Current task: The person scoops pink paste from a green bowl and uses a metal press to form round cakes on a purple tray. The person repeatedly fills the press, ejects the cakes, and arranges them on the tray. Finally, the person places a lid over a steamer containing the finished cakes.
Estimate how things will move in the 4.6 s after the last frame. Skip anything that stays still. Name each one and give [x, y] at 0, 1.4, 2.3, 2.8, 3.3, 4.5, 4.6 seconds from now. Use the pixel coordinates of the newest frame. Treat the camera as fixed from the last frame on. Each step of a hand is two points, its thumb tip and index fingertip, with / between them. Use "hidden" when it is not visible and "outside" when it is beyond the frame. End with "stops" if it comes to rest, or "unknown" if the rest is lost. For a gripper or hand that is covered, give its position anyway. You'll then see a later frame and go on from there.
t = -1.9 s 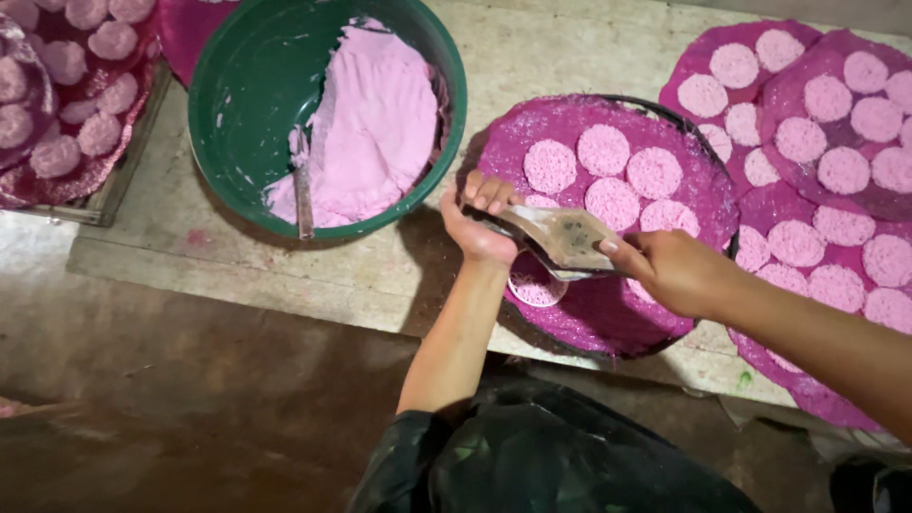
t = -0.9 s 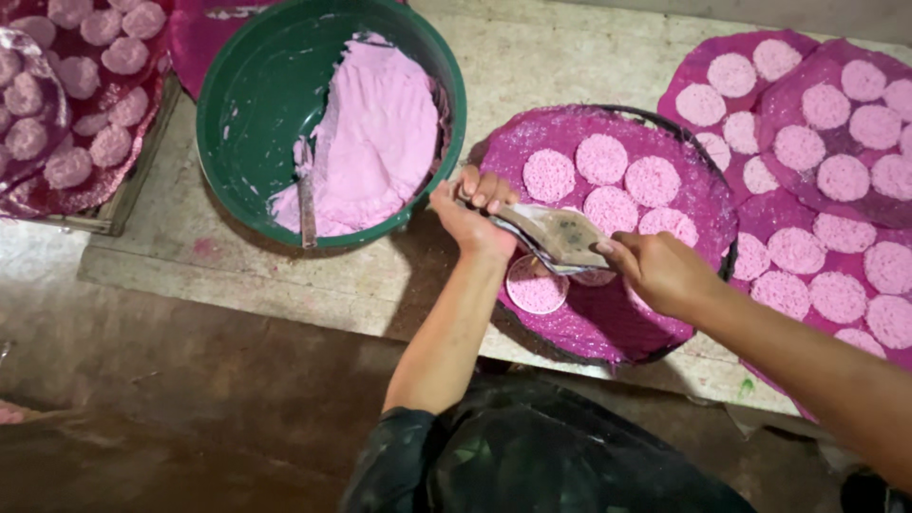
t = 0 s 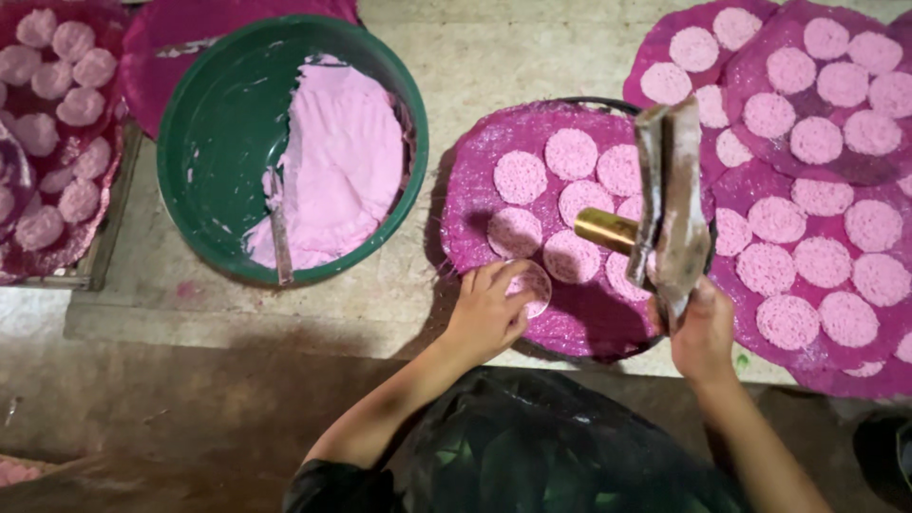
metal hand press with brass cylinder: [664, 214] [706, 228] outside [467, 25] [416, 43] stops
white ring mold: [523, 289] [527, 288] [367, 266] stops
black-rimmed purple tray with pink cakes: [573, 228] [573, 228] [573, 228] [573, 228] [573, 228] [542, 189] [538, 198]
left hand: [529, 311]/[541, 290] [536, 324]/[512, 259] unknown
right hand: [714, 287]/[657, 279] [738, 307]/[674, 301] [467, 31]/[504, 21] [470, 53]/[490, 51] [656, 100]/[667, 91] [649, 129]/[649, 115] [647, 139]/[637, 131]

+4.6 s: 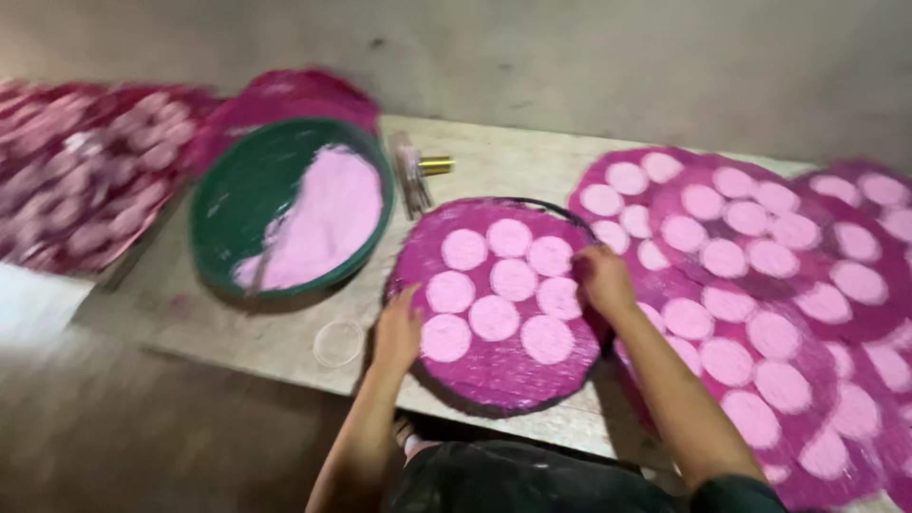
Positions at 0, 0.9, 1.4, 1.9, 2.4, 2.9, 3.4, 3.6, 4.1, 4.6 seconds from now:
black-rimmed purple tray with pink cakes: [502, 302] [558, 288] stops
left hand: [419, 307]/[420, 282] [388, 295]/[386, 267] [518, 356]/[514, 336] outside outside outside outside outside outside outside
right hand: [586, 262]/[577, 254] [626, 316]/[621, 299] outside outside outside outside unknown

